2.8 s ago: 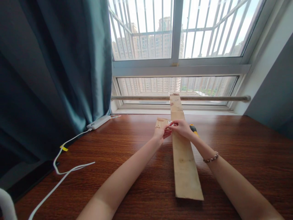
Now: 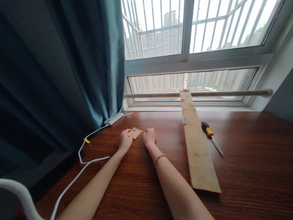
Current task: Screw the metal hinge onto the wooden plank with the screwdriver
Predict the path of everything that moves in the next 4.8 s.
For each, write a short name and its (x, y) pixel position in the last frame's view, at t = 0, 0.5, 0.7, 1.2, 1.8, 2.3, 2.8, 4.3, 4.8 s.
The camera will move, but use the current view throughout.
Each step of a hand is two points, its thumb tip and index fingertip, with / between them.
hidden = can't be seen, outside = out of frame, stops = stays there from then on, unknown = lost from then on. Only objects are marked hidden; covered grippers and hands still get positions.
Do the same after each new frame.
yellow and black screwdriver: (209, 131) (209, 131) (209, 131) (209, 131) (209, 131) (209, 131) (209, 131) (213, 105) (210, 106)
left hand: (133, 133)/(133, 131) (141, 136)/(140, 134) (141, 136)/(140, 134) (140, 136)/(139, 133) (144, 137)/(145, 132) (144, 137)/(145, 130) (149, 139)/(151, 132) (184, 117)/(186, 119) (184, 117)/(186, 121)
right hand: (148, 133)/(145, 132) (146, 133)/(144, 133) (147, 132)/(143, 132) (151, 131)/(149, 127) (152, 130)/(150, 127) (151, 127)/(148, 124) (161, 114)/(156, 117) (213, 104)/(214, 105) (209, 105)/(210, 107)

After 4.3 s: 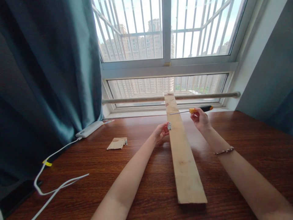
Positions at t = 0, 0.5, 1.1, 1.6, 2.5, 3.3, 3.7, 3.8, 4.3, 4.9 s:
yellow and black screwdriver: (194, 110) (191, 111) (190, 112) (191, 112) (190, 115) (186, 113) stops
right hand: (195, 108)/(196, 109) (190, 109)/(192, 111) (188, 109)/(190, 112) (189, 109)/(191, 111) (187, 110)/(191, 118) (183, 115)/(186, 113) (182, 113)/(187, 115) (182, 114)/(187, 115) (184, 115)/(187, 111) (185, 113)/(189, 108)

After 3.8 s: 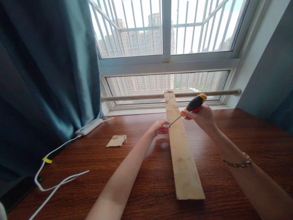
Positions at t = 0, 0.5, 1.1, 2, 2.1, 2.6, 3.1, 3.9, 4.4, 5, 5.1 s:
yellow and black screwdriver: (185, 112) (185, 111) (186, 110) (185, 112) (186, 112) (184, 114) (184, 111) (198, 112) (191, 129) stops
right hand: (181, 111)/(187, 112) (183, 113)/(186, 109) (185, 111)/(188, 106) (182, 110)/(191, 110) (181, 110)/(189, 108) (179, 113)/(185, 115) (181, 112)/(185, 110) (195, 102)/(200, 108) (188, 126)/(190, 123) (187, 129)/(190, 125) (187, 129)/(190, 126)

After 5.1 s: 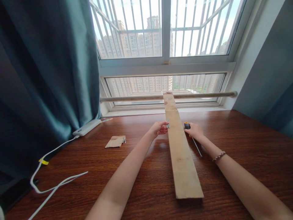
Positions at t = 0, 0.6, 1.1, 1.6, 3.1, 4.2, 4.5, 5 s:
yellow and black screwdriver: (189, 131) (190, 139) stops
small metal screw: hidden hidden hidden hidden hidden (169, 120) (174, 117) hidden
right hand: (186, 130)/(188, 127) (177, 120)/(177, 120) (169, 121)/(167, 120) (169, 121)/(168, 121) (169, 120)/(168, 121) (170, 118)/(170, 119) (176, 112)/(174, 115) (167, 127)/(168, 126)

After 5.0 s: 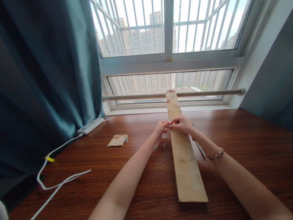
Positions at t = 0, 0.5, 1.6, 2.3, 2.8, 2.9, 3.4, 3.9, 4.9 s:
metal hinge: (169, 125) (170, 124) (116, 139) (119, 140) (120, 141) (121, 141) (121, 142) stops
left hand: (172, 122)/(170, 126) (171, 121)/(168, 126) (122, 137)/(118, 145) (122, 140)/(119, 142) (121, 140)/(118, 141) (121, 140)/(119, 141) (119, 140)/(118, 138) (130, 148)/(132, 145) (156, 142)/(159, 148)
right hand: (170, 126)/(171, 126) (180, 111)/(184, 116) (142, 145)/(142, 144) (129, 139)/(129, 139) (130, 140)/(130, 139) (130, 140)/(130, 139) (135, 134)/(133, 136) (136, 134)/(133, 137) (196, 148)/(193, 141)

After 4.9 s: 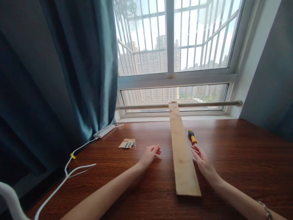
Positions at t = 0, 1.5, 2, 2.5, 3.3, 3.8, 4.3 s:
long wooden plank: (178, 138) hidden hidden (114, 130) stops
yellow and black screwdriver: (193, 140) (193, 140) (194, 139) (192, 138) (151, 152) (138, 146) (136, 146)
right hand: (193, 150)/(191, 145) (193, 150)/(189, 154) (195, 142)/(199, 145) (191, 140)/(195, 144) (180, 151)/(181, 160) (182, 154)/(184, 160) (182, 155)/(185, 160)

